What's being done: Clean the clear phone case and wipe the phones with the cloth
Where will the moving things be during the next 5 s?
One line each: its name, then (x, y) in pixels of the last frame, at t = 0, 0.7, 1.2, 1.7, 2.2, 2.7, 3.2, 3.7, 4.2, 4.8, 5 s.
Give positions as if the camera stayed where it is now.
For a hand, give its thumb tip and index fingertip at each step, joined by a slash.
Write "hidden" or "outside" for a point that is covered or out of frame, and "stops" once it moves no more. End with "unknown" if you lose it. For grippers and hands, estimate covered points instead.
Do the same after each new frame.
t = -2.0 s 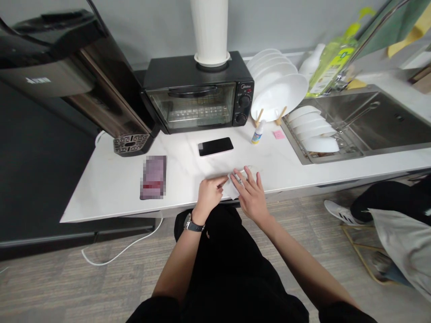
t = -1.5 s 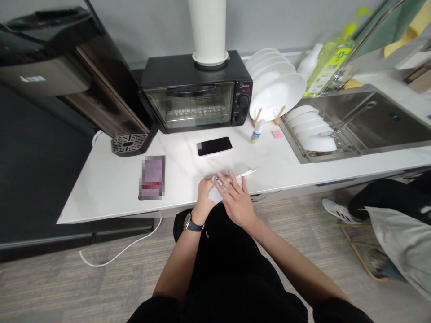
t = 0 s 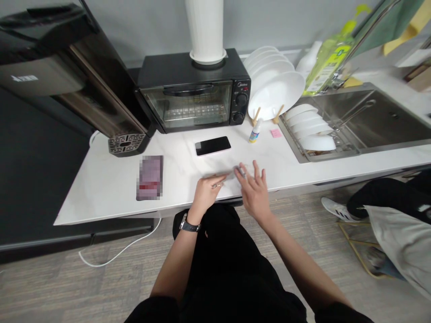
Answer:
clear phone case: (231, 177) (230, 177) (230, 171) (228, 169) (229, 168) (229, 166) stops
light grey cleaning cloth: (236, 179) (215, 188) (262, 165) (222, 180) (226, 176) (236, 169) (237, 169) (228, 179) (236, 169) (227, 174) (236, 167)
left hand: (223, 182)/(230, 180) (221, 184)/(222, 188) (221, 169)/(220, 167) (226, 179)/(229, 181) (223, 173)/(230, 174) (221, 175)/(225, 180) (222, 173)/(228, 177) (225, 174)/(231, 174) (225, 172)/(231, 173) (224, 174)/(229, 178) (223, 174)/(231, 174)
right hand: (245, 188)/(234, 169) (228, 193)/(214, 177) (268, 172)/(260, 159) (235, 183)/(222, 169) (242, 179)/(233, 166) (243, 178)/(232, 162) (245, 177)/(237, 161) (240, 180)/(231, 164) (245, 178)/(240, 161) (239, 178)/(229, 165) (241, 177)/(231, 163)

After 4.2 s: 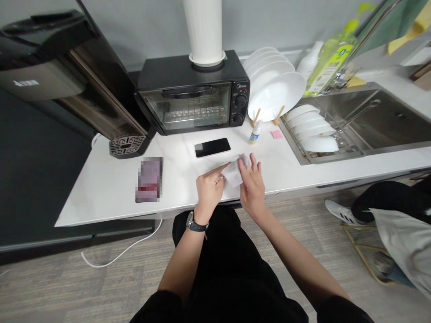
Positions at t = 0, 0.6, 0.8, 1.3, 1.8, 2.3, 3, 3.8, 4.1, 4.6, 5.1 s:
clear phone case: (229, 167) (229, 168) (229, 167) (228, 170) (228, 171) (228, 178) (229, 178) (229, 179) (232, 175) (229, 176) (227, 177)
light grey cleaning cloth: (235, 171) (225, 177) (235, 169) (228, 179) (227, 182) (249, 174) (236, 172) (244, 176) (220, 185) (226, 175) (238, 172)
left hand: (224, 175)/(230, 176) (223, 177)/(228, 181) (222, 176)/(230, 176) (223, 180)/(229, 181) (226, 178)/(234, 173) (225, 189)/(224, 168) (225, 193)/(217, 162) (224, 195)/(213, 159) (218, 189)/(212, 159) (221, 191)/(211, 159) (221, 191)/(212, 159)
right hand: (245, 180)/(238, 163) (238, 181)/(228, 168) (240, 179)/(229, 166) (238, 182)/(226, 170) (241, 179)/(230, 171) (258, 179)/(241, 169) (210, 200)/(220, 171) (228, 197)/(229, 173) (202, 211)/(208, 180) (210, 198)/(219, 170) (217, 191)/(224, 167)

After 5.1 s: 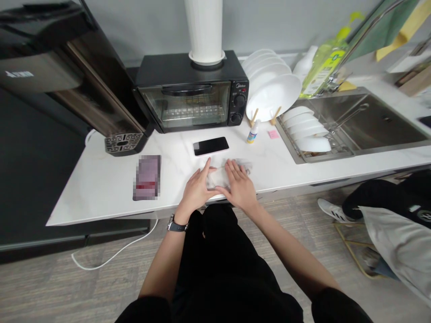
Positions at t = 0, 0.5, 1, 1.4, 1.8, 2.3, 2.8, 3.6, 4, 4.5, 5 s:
light grey cleaning cloth: (237, 170) (243, 170) (243, 171) (215, 180) (238, 167) (246, 170) (231, 179) (238, 169) (244, 172) (220, 173) (243, 168)
right hand: (216, 189)/(224, 165) (223, 184)/(227, 165) (228, 185)/(229, 168) (210, 202)/(211, 178) (222, 188)/(227, 164) (229, 186)/(235, 164) (219, 199)/(224, 175) (220, 185)/(227, 164) (227, 189)/(230, 169) (208, 196)/(211, 171) (224, 183)/(230, 164)

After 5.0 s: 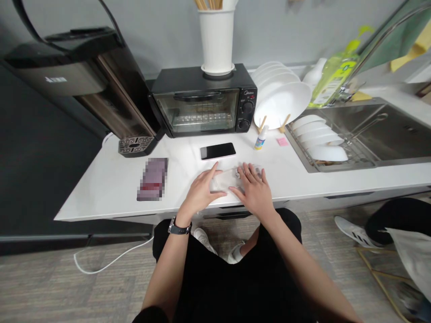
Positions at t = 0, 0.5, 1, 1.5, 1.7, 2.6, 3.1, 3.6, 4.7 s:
light grey cleaning cloth: (249, 173) (252, 175) (251, 178) (246, 181) (236, 176) (252, 176) stops
right hand: (228, 188)/(235, 168) (232, 189)/(238, 171) (232, 190)/(237, 172) (230, 195)/(234, 176) (219, 191)/(229, 170) (232, 189)/(239, 169) (234, 191)/(240, 171) (236, 194)/(242, 172) (231, 193)/(239, 171)

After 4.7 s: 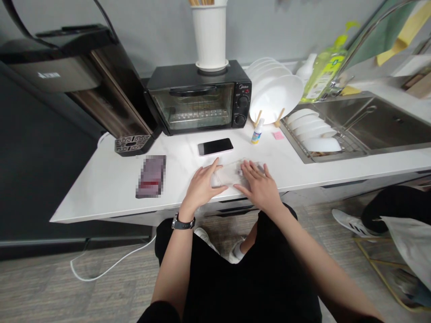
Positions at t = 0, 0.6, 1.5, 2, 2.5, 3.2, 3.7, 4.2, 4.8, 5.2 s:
clear phone case: (231, 174) (229, 173) (233, 174) (234, 173) (233, 175) (229, 174) (238, 167) stops
light grey cleaning cloth: (251, 170) (250, 166) (239, 177) (246, 174) (247, 173) (250, 171) (264, 160) (250, 161) (259, 156) (245, 164)
pink-backed smartphone: (215, 146) (215, 146) (215, 146) (215, 146) (215, 146) (215, 146) (215, 146) (218, 147) (231, 169) (228, 171)
left hand: (226, 187)/(221, 157) (225, 187)/(221, 158) (226, 189)/(222, 159) (227, 189)/(223, 161) (225, 189)/(222, 158) (220, 177)/(223, 168) (216, 151)/(214, 141) (211, 139)/(208, 153) (225, 167)/(222, 154) (226, 184)/(220, 160)
right hand: (231, 186)/(237, 165) (230, 180)/(239, 159) (228, 194)/(229, 173) (234, 185)/(236, 169) (231, 185)/(234, 167) (247, 178)/(243, 170) (257, 163)/(262, 157) (245, 167)/(245, 159) (261, 157)/(254, 151) (243, 167)/(241, 155)

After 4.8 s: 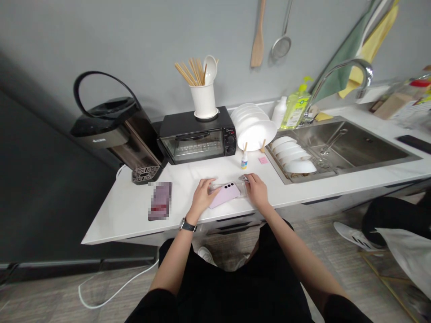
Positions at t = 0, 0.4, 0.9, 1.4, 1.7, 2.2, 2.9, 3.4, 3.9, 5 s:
light grey cleaning cloth: (246, 181) (235, 189) (213, 198) (225, 189) (229, 201) (224, 202) (236, 193) (230, 199) (216, 207) (215, 204)
left hand: (219, 192)/(216, 181) (220, 206)/(215, 187) (214, 206)/(207, 183) (218, 207)/(208, 183) (218, 207)/(208, 183) (217, 207)/(209, 183) (219, 208)/(210, 183) (217, 207)/(209, 183) stops
right hand: (248, 183)/(242, 177) (233, 192)/(231, 182) (207, 219)/(206, 201) (215, 211)/(215, 192) (223, 214)/(222, 196) (221, 218)/(219, 199) (226, 206)/(228, 190) (224, 213)/(223, 195) (215, 220)/(212, 203) (212, 221)/(209, 202)

